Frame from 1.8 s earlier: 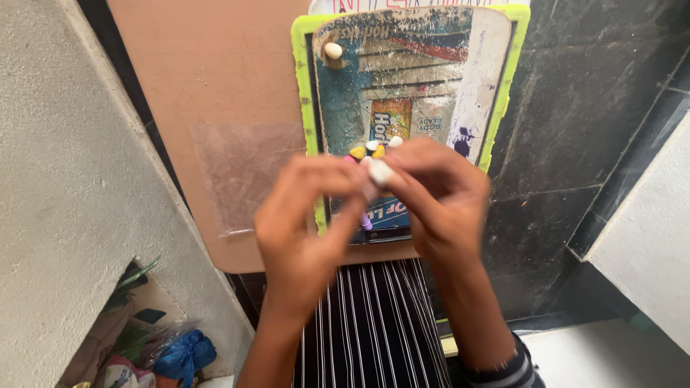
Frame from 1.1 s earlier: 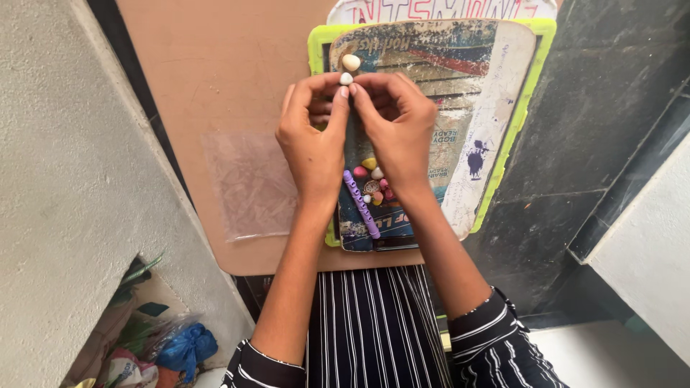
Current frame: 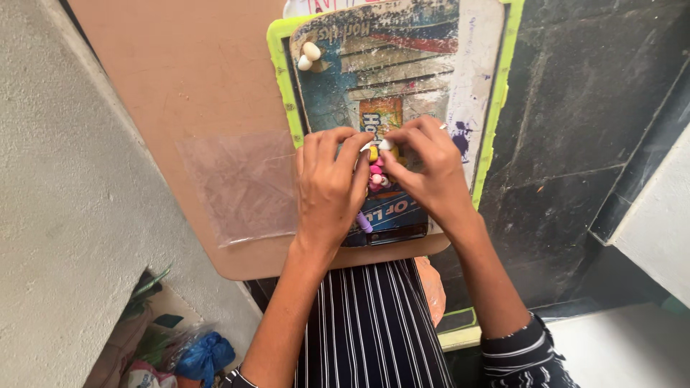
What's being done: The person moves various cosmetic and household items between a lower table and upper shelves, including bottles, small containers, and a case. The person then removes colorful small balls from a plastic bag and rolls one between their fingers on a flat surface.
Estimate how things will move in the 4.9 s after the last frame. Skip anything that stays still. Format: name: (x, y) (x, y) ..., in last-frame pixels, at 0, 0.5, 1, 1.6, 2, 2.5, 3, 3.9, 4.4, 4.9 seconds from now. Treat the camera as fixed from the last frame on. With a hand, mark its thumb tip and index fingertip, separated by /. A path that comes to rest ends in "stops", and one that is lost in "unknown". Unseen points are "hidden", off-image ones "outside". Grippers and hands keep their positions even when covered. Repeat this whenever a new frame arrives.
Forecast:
small white clay piece: (385, 145) (403, 184) (406, 249) (397, 280) (389, 303) (429, 324) (438, 328) (439, 344) (393, 254) (390, 114)
left hand: (367, 156)/(367, 135) (397, 194)/(396, 159) (392, 233)/(396, 228) (399, 258)/(385, 241) (381, 267)/(374, 267) (413, 307)/(406, 283) (420, 316)/(403, 299) (414, 323)/(401, 303) (388, 239)/(380, 206) (355, 102)/(349, 85)
right hand: (386, 153)/(390, 134) (423, 177)/(406, 172) (407, 259)/(416, 238) (457, 255)/(416, 242) (395, 300)/(407, 268) (438, 306)/(446, 293) (440, 317)/(456, 285) (448, 330)/(454, 294) (398, 213)/(394, 205) (422, 171)/(421, 172)

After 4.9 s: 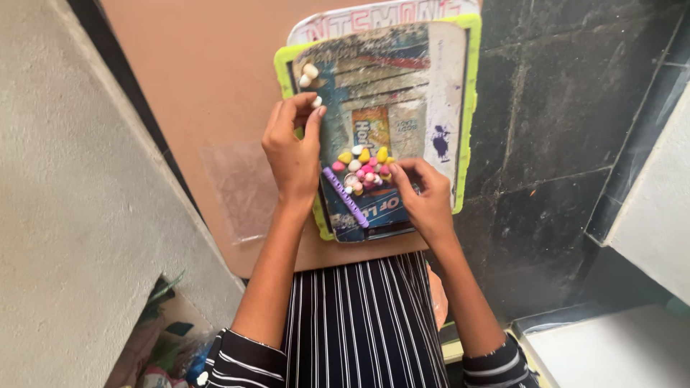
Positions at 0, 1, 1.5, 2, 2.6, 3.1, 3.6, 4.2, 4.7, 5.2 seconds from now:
small white clay piece: (357, 150) (353, 155) (395, 144) (364, 190) (367, 227) (397, 327) (431, 335) (332, 171) (289, 99) (288, 97)
left hand: (319, 111)/(312, 98) (317, 149)/(319, 139) (321, 168)/(319, 156) (361, 196)/(355, 183) (372, 235)/(360, 220) (390, 322)/(383, 310) (418, 336)/(403, 321) (329, 181)/(331, 170) (283, 108)/(281, 96) (311, 153)/(306, 142)
right hand: (392, 169)/(392, 170) (351, 164)/(351, 147) (398, 145)/(396, 136) (368, 179)/(365, 182) (377, 232)/(382, 221) (389, 338)/(421, 317) (415, 347)/(437, 326) (376, 207)/(379, 198) (397, 208)/(401, 200) (362, 186)/(360, 167)

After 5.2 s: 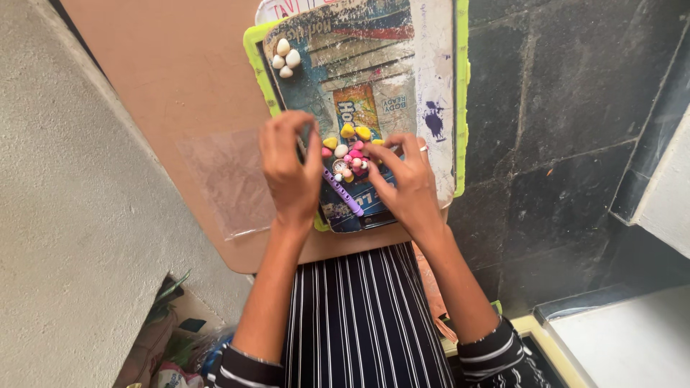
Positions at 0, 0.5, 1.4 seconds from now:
small cream clay piece: (339, 166) (357, 204) (401, 291)
left hand: (313, 132)/(306, 121) (337, 168)/(335, 150) (400, 301)/(394, 276)
right hand: (371, 168)/(368, 147) (370, 163)/(376, 154) (421, 294)/(424, 280)

